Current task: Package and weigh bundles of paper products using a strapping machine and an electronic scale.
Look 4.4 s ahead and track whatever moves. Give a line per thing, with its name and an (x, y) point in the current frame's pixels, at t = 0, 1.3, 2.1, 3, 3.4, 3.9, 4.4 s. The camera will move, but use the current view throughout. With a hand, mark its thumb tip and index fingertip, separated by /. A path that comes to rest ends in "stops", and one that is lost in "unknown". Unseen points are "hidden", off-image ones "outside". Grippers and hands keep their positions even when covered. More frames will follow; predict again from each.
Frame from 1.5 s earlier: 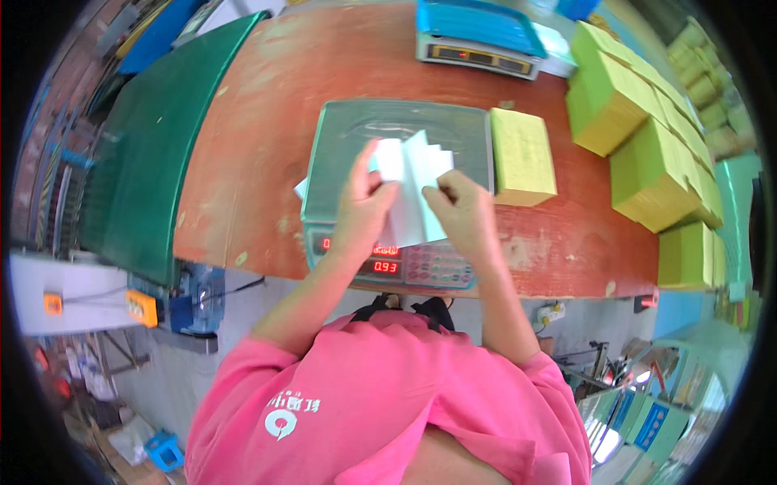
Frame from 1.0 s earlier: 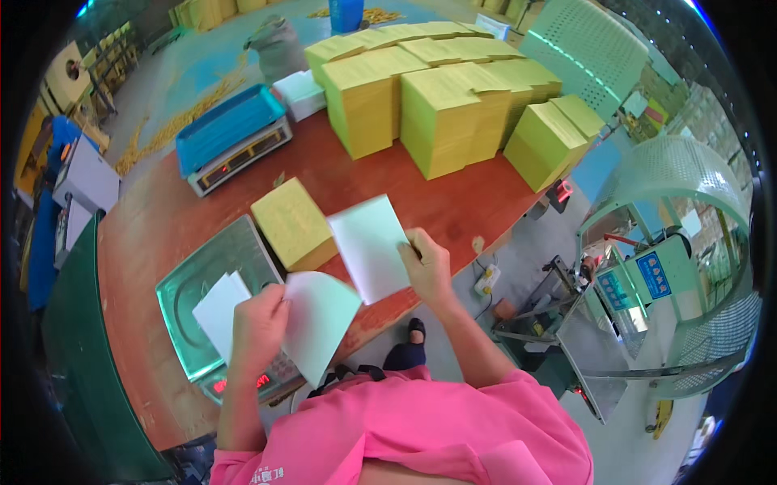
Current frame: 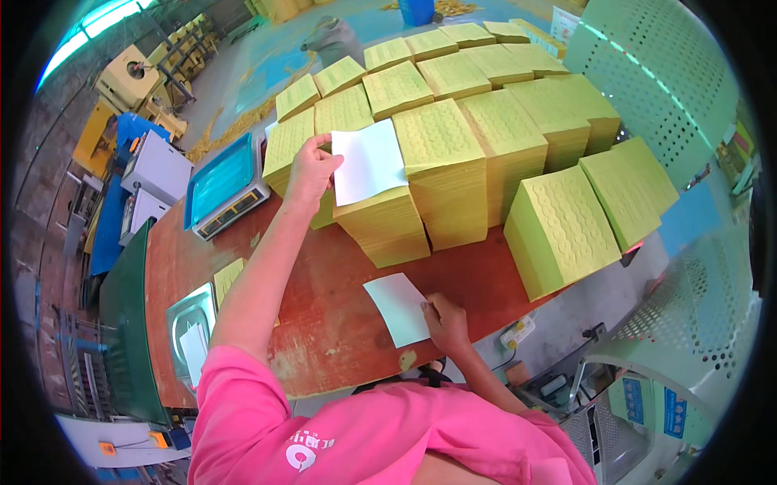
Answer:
stack of yellow paper: (381, 212) (379, 217) (365, 362) (470, 439) (555, 480) (553, 477) (559, 483)
white paper sheet: (368, 162) (376, 177) (343, 367) (411, 380) (523, 452) hidden hidden
white paper sheet: (398, 309) (431, 282) (409, 400) (497, 484) outside outside hidden
left hand: (343, 158)/(333, 140) (382, 147)/(381, 136) (345, 341)/(368, 321) (428, 379)/(453, 382) (551, 443)/(556, 430) (551, 447)/(555, 434) (560, 449)/(562, 438)
right hand: (425, 305)/(427, 304) (444, 268)/(441, 263) (400, 384)/(400, 386) (491, 481)/(495, 476) outside outside outside

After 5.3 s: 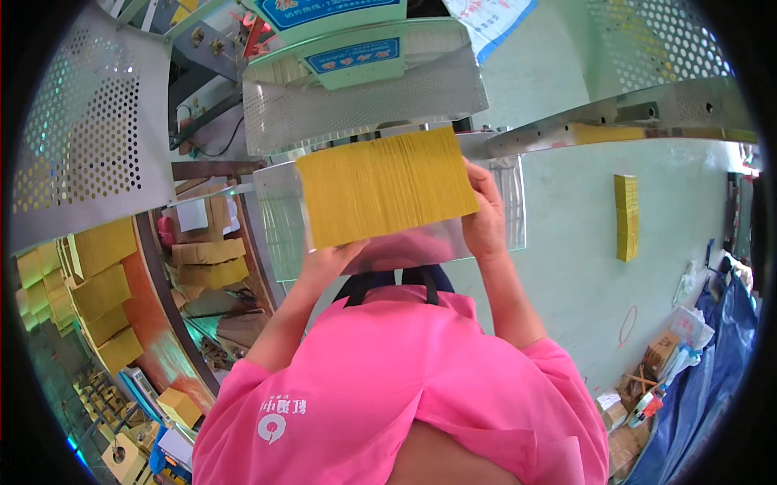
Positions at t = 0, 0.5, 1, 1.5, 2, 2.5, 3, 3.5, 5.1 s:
stack of yellow paper: (387, 188) (425, 176) (448, 173) (404, 196) (400, 201) (396, 206) (391, 207) (387, 205) (393, 134)
left hand: (364, 242)/(354, 217) (371, 223)/(364, 186) (413, 172)/(396, 153) (356, 195)/(355, 176) (298, 193)/(322, 179) (326, 195)/(336, 185) (312, 195)/(328, 195) (312, 198)/(325, 189) (338, 142)/(334, 118)
right hand: (470, 186)/(459, 164) (508, 161)/(493, 146) (516, 162)/(495, 154) (468, 190)/(459, 168) (494, 185)/(471, 175) (476, 187)/(464, 191) (467, 197)/(454, 195) (458, 205)/(455, 184) (462, 123)/(451, 107)

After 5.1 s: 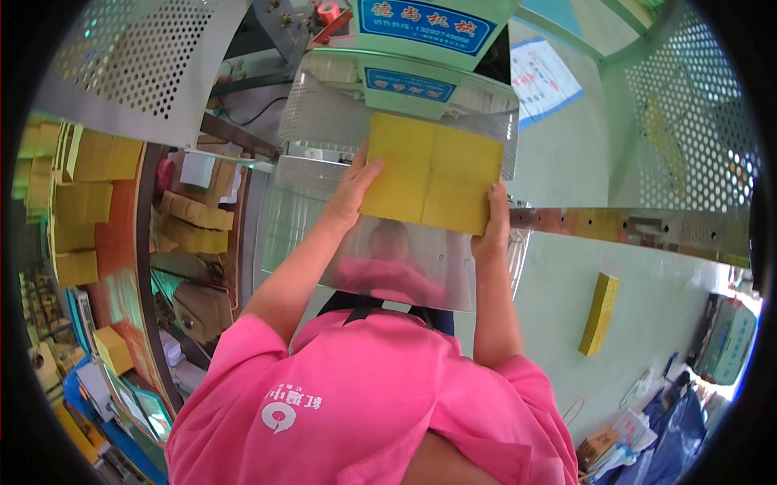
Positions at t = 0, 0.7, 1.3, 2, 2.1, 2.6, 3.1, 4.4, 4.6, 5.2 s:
stack of yellow paper: (431, 173) (450, 168) (469, 177) (408, 233) (400, 234) (393, 239) (398, 230) (603, 409) (608, 414) (605, 393)
left hand: (380, 160)/(382, 137) (401, 155)/(401, 139) (418, 161)/(419, 148) (331, 224)/(338, 214) (321, 231)/(323, 220) (329, 229)/(324, 220) (317, 200)/(329, 197) (613, 379)/(607, 376) (621, 388)/(615, 385) (609, 372)/(600, 375)
right hand: (496, 186)/(489, 168) (497, 184)/(499, 166) (509, 189)/(501, 171) (445, 237)/(452, 210) (453, 243)/(453, 225) (459, 227)/(454, 227) (451, 216)/(442, 207) (579, 419)/(579, 410) (583, 422)/(583, 414) (587, 402)/(585, 396)

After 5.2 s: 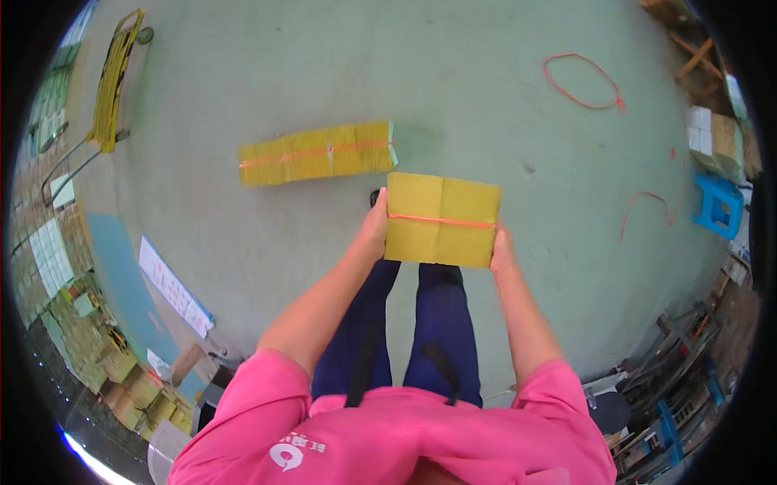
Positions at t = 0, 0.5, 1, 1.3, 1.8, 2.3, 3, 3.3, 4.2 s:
stack of yellow paper: (442, 219) (428, 144) (418, 148) (423, 148) (424, 146) (424, 146) hidden hidden hidden
left hand: (387, 190)/(407, 195) (394, 143)/(394, 149) (402, 178)/(407, 183) (409, 178)/(413, 180) (377, 186)/(359, 184) (365, 366)/(362, 359) (434, 429)/(440, 423) (401, 464)/(402, 457) outside
right hand: (493, 212)/(479, 207) (465, 143)/(457, 144) (462, 146)/(452, 152) (464, 146)/(454, 151) (449, 207)/(454, 204) (456, 308)/(461, 280) (411, 308)/(408, 293) (370, 424)/(372, 417) outside

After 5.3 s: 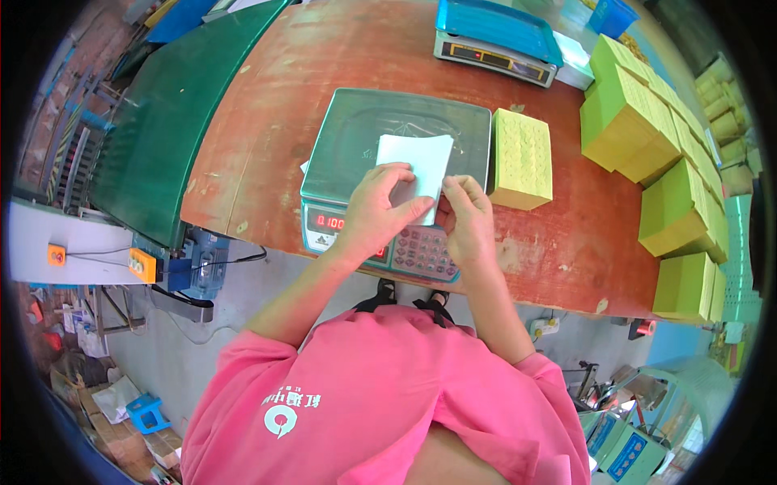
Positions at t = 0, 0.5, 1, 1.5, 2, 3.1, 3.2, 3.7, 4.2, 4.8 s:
pile of white paper sheets: (410, 172) (428, 169) (425, 172) (427, 166) (422, 166) (425, 157) stops
left hand: (427, 202)/(411, 180) (446, 221)/(428, 160) (434, 209)/(422, 164) (441, 206)/(425, 173) (434, 199)/(414, 158) (426, 194)/(421, 196) stops
right hand: (447, 184)/(439, 184) (451, 195)/(449, 180) (450, 183)/(450, 170) (461, 180)/(467, 152) (455, 177)/(454, 155) (436, 199)/(440, 176) stops

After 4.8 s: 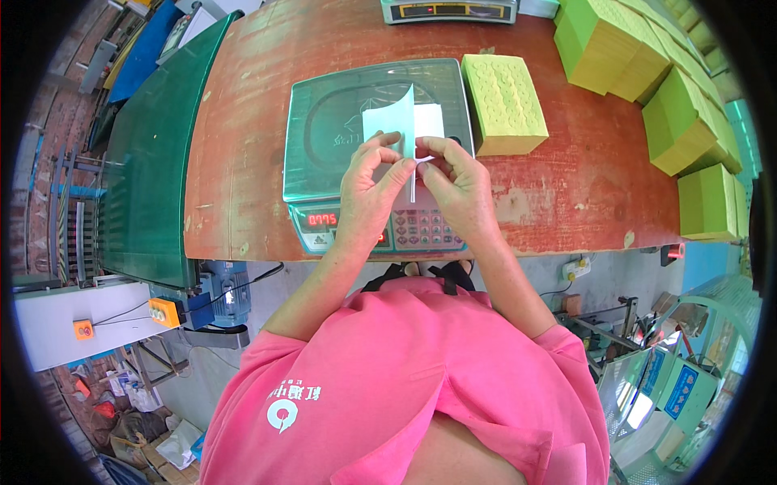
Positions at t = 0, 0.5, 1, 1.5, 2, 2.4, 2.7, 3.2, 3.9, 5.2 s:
pile of white paper sheets: (399, 126) (400, 125) (395, 128) (398, 128) (402, 129) (401, 129) (382, 133) (400, 142) (424, 156) hidden
white paper sheet: hidden hidden hidden hidden hidden hidden (397, 137) (371, 138) (567, 207) (578, 3)
white paper sheet: hidden hidden hidden hidden hidden hidden (422, 154) (433, 136) (615, 210) (634, 195)
left hand: (410, 166)/(404, 168) (402, 166)/(401, 164) (404, 161)/(405, 153) (405, 162)/(404, 161) (405, 164)/(405, 166) (407, 163)/(404, 165) (399, 169)/(398, 172) (361, 177)/(352, 139) (546, 204)/(548, 203) outside
right hand: (423, 168)/(421, 145) (426, 166)/(421, 143) (422, 169)/(419, 145) (421, 170)/(418, 147) (419, 159)/(419, 160) (422, 160)/(421, 164) (438, 153)/(446, 135) (448, 152)/(465, 161) (631, 219)/(631, 228) (648, 207)/(648, 207)

